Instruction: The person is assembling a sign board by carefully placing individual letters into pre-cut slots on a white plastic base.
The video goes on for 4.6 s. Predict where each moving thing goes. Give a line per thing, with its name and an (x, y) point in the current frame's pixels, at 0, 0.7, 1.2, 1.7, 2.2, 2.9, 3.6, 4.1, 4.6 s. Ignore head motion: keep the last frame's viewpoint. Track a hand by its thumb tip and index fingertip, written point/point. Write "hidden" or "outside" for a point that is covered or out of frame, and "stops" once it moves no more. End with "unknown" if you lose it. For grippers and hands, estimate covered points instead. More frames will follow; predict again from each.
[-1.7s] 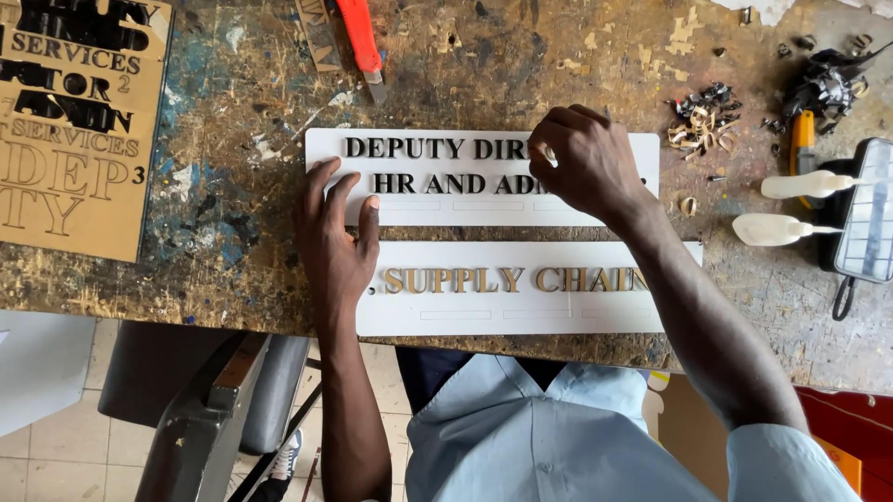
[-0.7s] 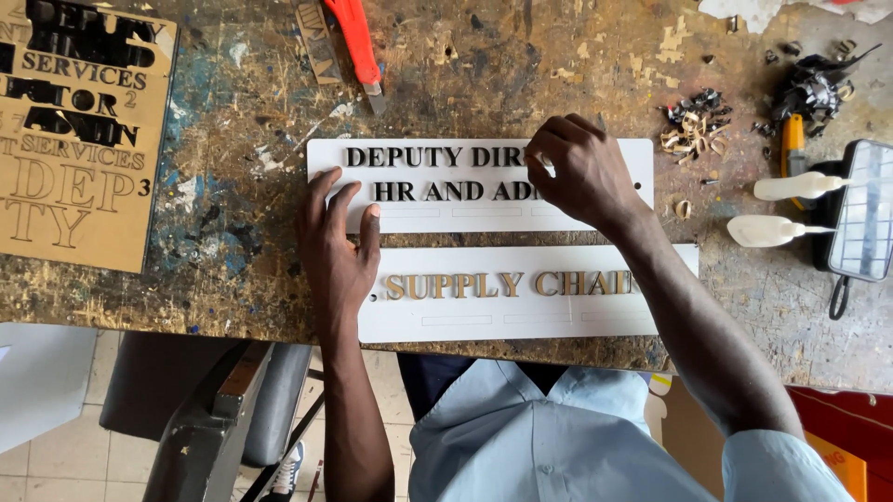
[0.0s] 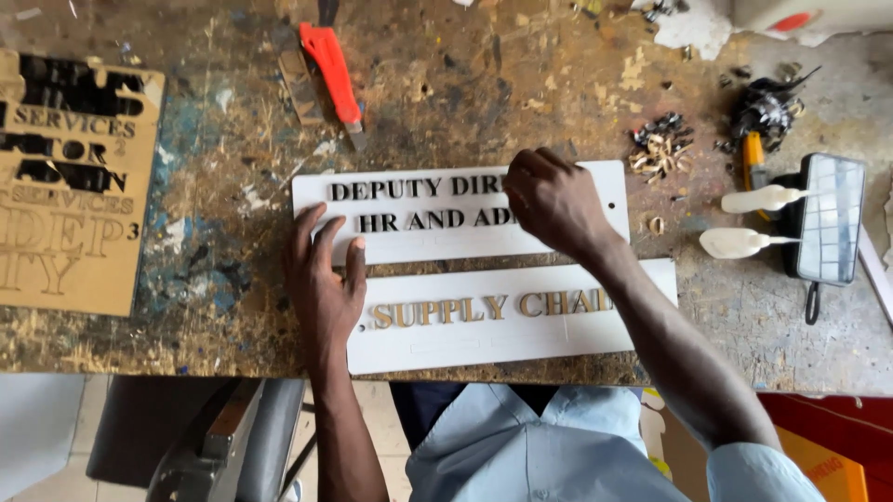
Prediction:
brown paper backing of letter E: (505, 183) (645, 134) hidden hidden hidden hidden hidden hidden hidden
right hand: (511, 184)/(511, 190) (648, 144)/(648, 152) (684, 152)/(689, 150) (559, 178)/(549, 180) (541, 184)/(541, 188) (537, 177)/(534, 181) (534, 176)/(534, 179) (540, 183)/(526, 183) (531, 181)/(525, 184)

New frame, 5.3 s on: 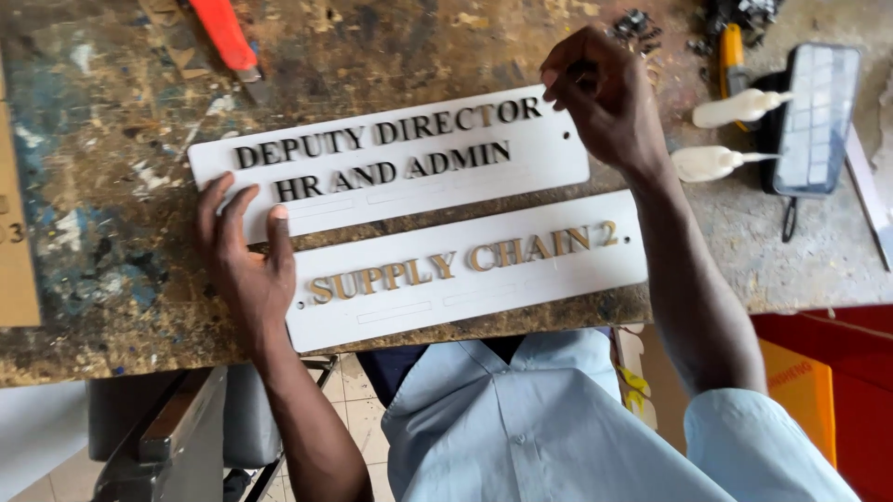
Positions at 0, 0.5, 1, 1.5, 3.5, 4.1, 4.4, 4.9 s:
brown paper backing of letter C: (550, 92) (654, 52) hidden hidden hidden hidden hidden hidden
right hand: (546, 72)/(547, 77) (657, 52)/(668, 50) (520, 107)/(517, 105) (521, 109)/(487, 118) (509, 71)/(536, 77) (492, 130)/(493, 131) (490, 119)/(488, 121) (493, 125)/(484, 120)

